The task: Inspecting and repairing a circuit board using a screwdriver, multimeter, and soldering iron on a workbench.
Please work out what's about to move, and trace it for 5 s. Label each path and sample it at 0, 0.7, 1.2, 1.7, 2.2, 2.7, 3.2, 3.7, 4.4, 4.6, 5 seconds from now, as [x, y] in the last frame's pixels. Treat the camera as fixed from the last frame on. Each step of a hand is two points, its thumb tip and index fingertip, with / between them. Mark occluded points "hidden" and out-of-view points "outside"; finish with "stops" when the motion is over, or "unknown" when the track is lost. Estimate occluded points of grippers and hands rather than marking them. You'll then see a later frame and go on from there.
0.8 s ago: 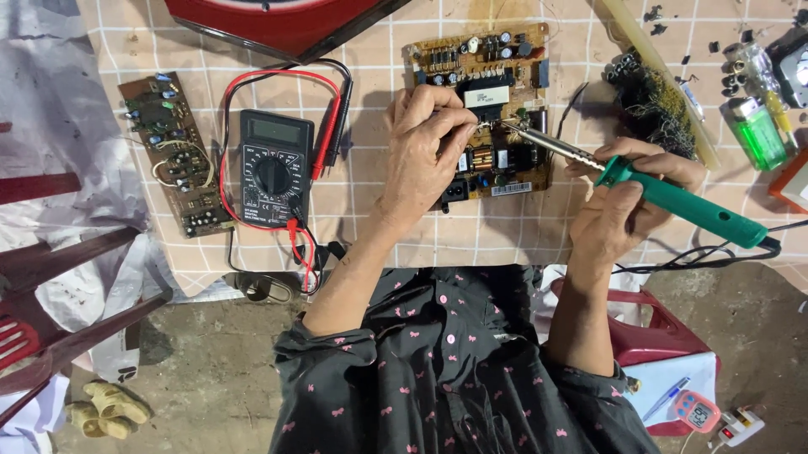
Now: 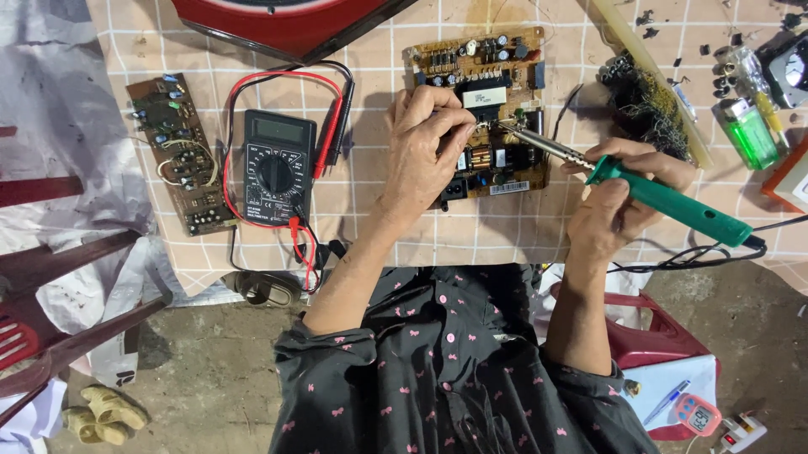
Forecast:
green soldering iron: [634, 184] [634, 182] [617, 178] [606, 177] [609, 180] [631, 182] [607, 197] [632, 193] [629, 191] [628, 192] [622, 196]
right hand: [622, 177]/[637, 168] [623, 177]/[638, 165] [608, 180]/[617, 162] [599, 179]/[607, 159] [601, 181]/[609, 160] [620, 180]/[631, 166] [595, 189]/[614, 177] [620, 183]/[635, 177] [617, 180]/[630, 175] [615, 181]/[628, 175] [608, 182]/[627, 180]

